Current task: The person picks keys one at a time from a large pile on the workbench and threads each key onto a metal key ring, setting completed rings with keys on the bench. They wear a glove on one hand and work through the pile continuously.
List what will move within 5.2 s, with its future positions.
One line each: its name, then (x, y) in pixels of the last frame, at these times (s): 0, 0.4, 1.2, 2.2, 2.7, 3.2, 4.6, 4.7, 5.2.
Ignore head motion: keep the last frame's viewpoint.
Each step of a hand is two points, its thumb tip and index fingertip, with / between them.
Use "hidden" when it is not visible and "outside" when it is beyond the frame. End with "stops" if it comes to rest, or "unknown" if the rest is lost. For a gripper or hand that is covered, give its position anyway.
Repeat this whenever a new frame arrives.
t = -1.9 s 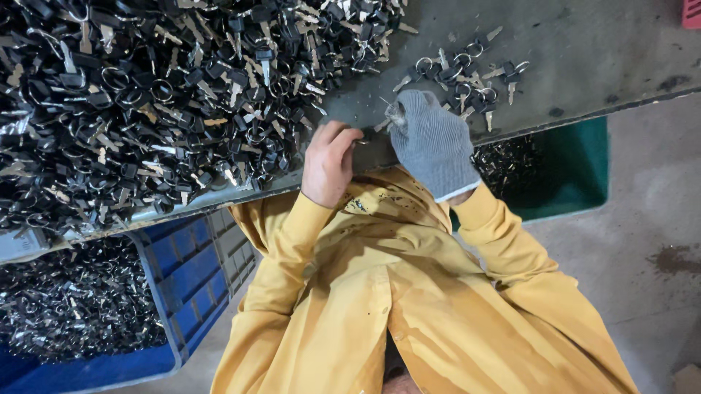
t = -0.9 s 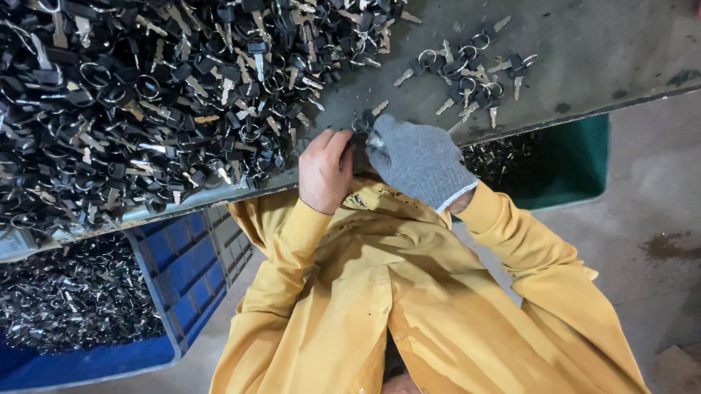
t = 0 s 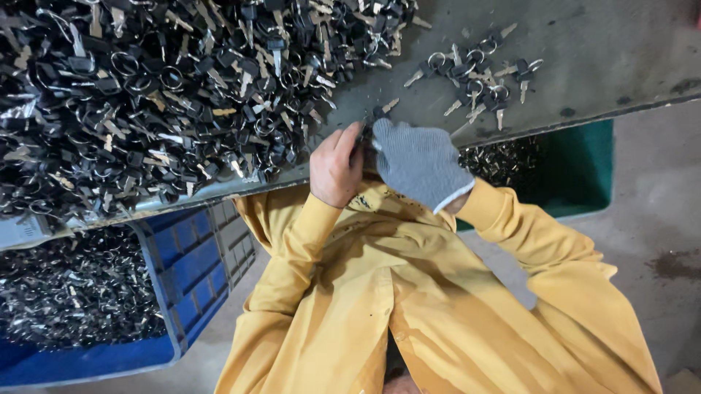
small trimming knife with wrapped handle: (376, 143) (383, 155) (403, 137) (376, 141) (377, 146) (376, 147) (401, 145) (405, 127) (541, 136)
pair of black-headed keys on a ring: (369, 123) (364, 134) (378, 139) (370, 127) (366, 125) (367, 129) hidden hidden hidden
small bunch of ringed keys: (482, 77) (482, 77) (482, 77) (482, 77) (482, 77) (482, 77) (491, 75) (490, 76) (538, 91)
left hand: (357, 149)/(359, 122) (358, 147)/(355, 122) (365, 157)/(373, 139) (358, 153)/(358, 143) (356, 145)/(354, 134) (355, 152)/(355, 139) (346, 164)/(348, 144) (306, 175)/(300, 155) (286, 192)/(291, 159)
right hand: (372, 152)/(384, 138) (376, 167)/(385, 144) (384, 153)/(401, 122) (373, 152)/(386, 136) (385, 150)/(395, 141) (382, 154)/(390, 145) (404, 144)/(400, 130) (410, 128)/(403, 119) (537, 150)/(538, 123)

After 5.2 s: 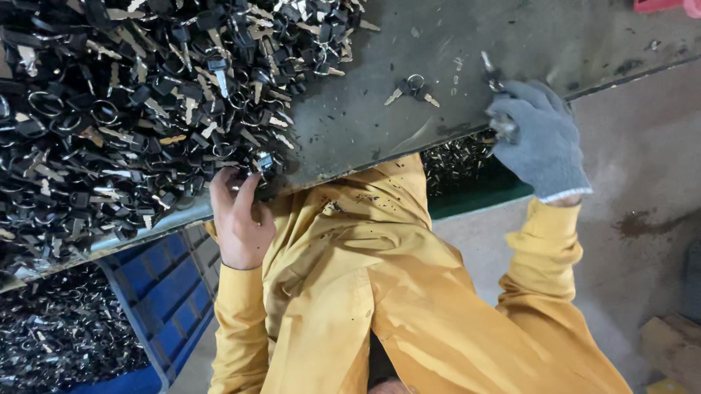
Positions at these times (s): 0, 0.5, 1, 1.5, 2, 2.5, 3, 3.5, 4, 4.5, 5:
small trimming knife with wrapped handle: (502, 125) (408, 115) (529, 132) (373, 122) (356, 148) (363, 146) (351, 143) (363, 165) (390, 139) (362, 146) (361, 147)
pair of black-headed keys on a ring: hidden hidden hidden (334, 137) (347, 133) (345, 134) (344, 134) (347, 152) (361, 151) (350, 127) (352, 130)
left hand: (257, 207)/(256, 174) (294, 160)/(285, 141) (299, 143)/(298, 129) (331, 147)/(328, 141) (336, 152)/(332, 143) (338, 155)/(335, 143) (333, 160)/(336, 145) (345, 164)/(346, 139) (354, 160)/(355, 147) (339, 154)/(337, 140) (339, 154)/(340, 144)
right hand: (499, 138)/(497, 113) (411, 116)/(400, 104) (534, 144)/(530, 117) (363, 139)/(375, 105) (353, 157)/(362, 143) (357, 157)/(372, 142) (351, 151)/(362, 137) (355, 172)/(363, 149) (377, 157)/(379, 125) (360, 153)/(371, 139) (364, 158)/(372, 144)

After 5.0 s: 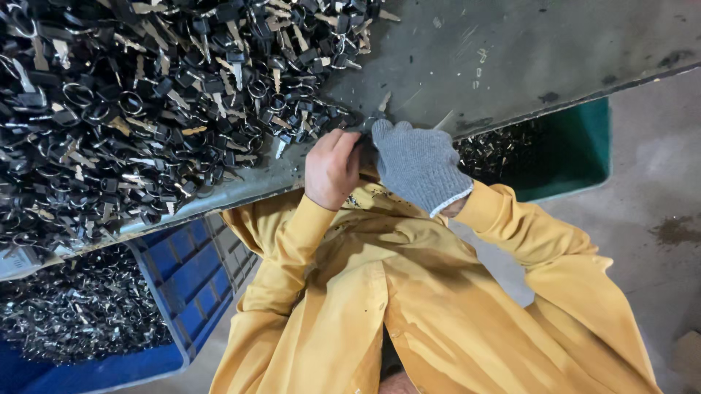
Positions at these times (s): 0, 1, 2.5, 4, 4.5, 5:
small trimming knife with wrapped handle: (378, 140) (377, 142) (385, 146) (387, 123) (374, 139) (370, 143)
pair of black-headed keys on a ring: (370, 123) (364, 122) (362, 135) (468, 64) stops
left hand: (356, 147)/(357, 137) (354, 153)/(358, 137) (366, 150)/(362, 124) (356, 137)/(354, 122) (352, 146)/(352, 137) (351, 143)/(350, 132)
right hand: (381, 152)/(389, 137) (376, 149)/(386, 133) (375, 156)/(390, 138) (385, 132)/(395, 112) (372, 143)/(382, 129) (367, 153)/(379, 136)

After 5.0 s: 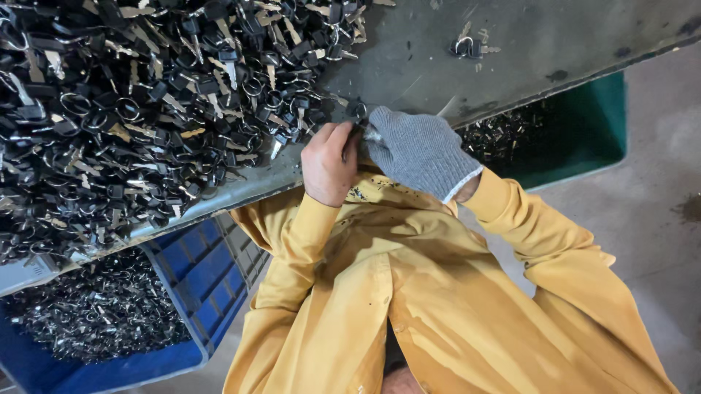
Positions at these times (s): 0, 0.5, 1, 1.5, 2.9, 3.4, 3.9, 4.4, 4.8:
small trimming knife with wrapped handle: (371, 135) (371, 132) (371, 130) (374, 139) (392, 127) (379, 127) (379, 132) (393, 117) (406, 88)
pair of black-headed keys on a ring: (356, 113) (359, 113) (361, 120) (364, 109) (380, 108) (370, 115) (364, 114) (367, 108) hidden
left hand: (353, 136)/(351, 124) (350, 144)/(353, 127) (353, 138)/(352, 123) (354, 145)/(358, 118) (361, 125)/(361, 114) (356, 139)/(357, 125) (357, 135)/(354, 122) (359, 134)/(359, 119) (328, 142)/(328, 112)
right hand: (369, 145)/(381, 127) (382, 143)/(387, 129) (374, 141)/(388, 125) (369, 148)/(376, 125) (384, 141)/(394, 116) (372, 137)/(385, 115) (376, 136)/(394, 122) (384, 126)/(402, 111) (395, 107)/(405, 81)

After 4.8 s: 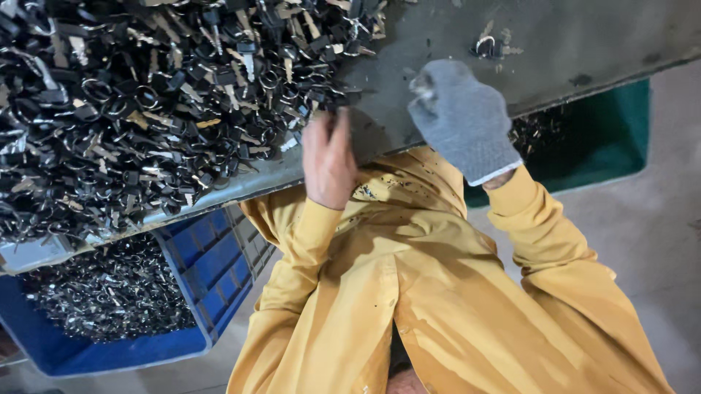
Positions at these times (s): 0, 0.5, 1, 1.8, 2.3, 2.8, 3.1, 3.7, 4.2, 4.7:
small trimming knife with wrapped handle: (423, 88) (445, 88) (441, 93) (397, 125) (392, 126) (388, 127) (398, 126) (404, 130) (400, 131) (397, 131)
pair of black-headed keys on a ring: hidden (357, 91) (481, 74) stops
pair of black-headed keys on a ring: hidden (328, 103) (347, 96) (378, 108) (377, 113) (375, 105) (379, 105) (391, 104) (384, 104) (385, 106)
left hand: (341, 138)/(342, 108) (345, 129)/(348, 105) (352, 118)/(349, 100) (371, 132)/(367, 117) (365, 142)/(374, 120) (365, 132)/(366, 120) (368, 130)/(367, 121) (379, 125)/(376, 113) (370, 125)/(369, 114) (374, 129)/(374, 120)
right hand: (410, 106)/(422, 80) (426, 106)/(450, 74) (422, 112)/(444, 78) (387, 133)/(405, 122) (389, 135)/(401, 119) (389, 133)/(399, 118) (394, 132)/(410, 118) (399, 142)/(414, 123) stops

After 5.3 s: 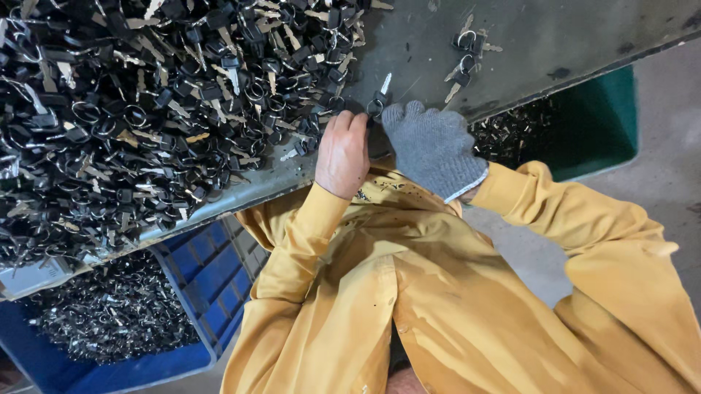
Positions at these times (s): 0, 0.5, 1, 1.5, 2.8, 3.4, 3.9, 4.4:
small trimming knife with wrapped handle: (388, 131) (390, 129) (382, 130) hidden (395, 131) (400, 144) (394, 143) hidden
pair of black-headed keys on a ring: (376, 107) (370, 111) (373, 114) (369, 107) (376, 112) (384, 131) (380, 131) (380, 107)
left hand: (361, 134)/(365, 116) (361, 135)/(357, 123) (362, 143)/(362, 131) (356, 142)/(362, 124) (369, 139)/(369, 116) (383, 148)/(383, 117) (378, 143)/(381, 116) (377, 139)/(378, 113)
right hand: (399, 135)/(403, 118) (385, 137)/(404, 124) (377, 139)/(393, 124) (375, 130)/(384, 115) (390, 139)/(409, 125) (385, 155)/(400, 135) (386, 151)/(391, 128) (405, 150)/(409, 133)

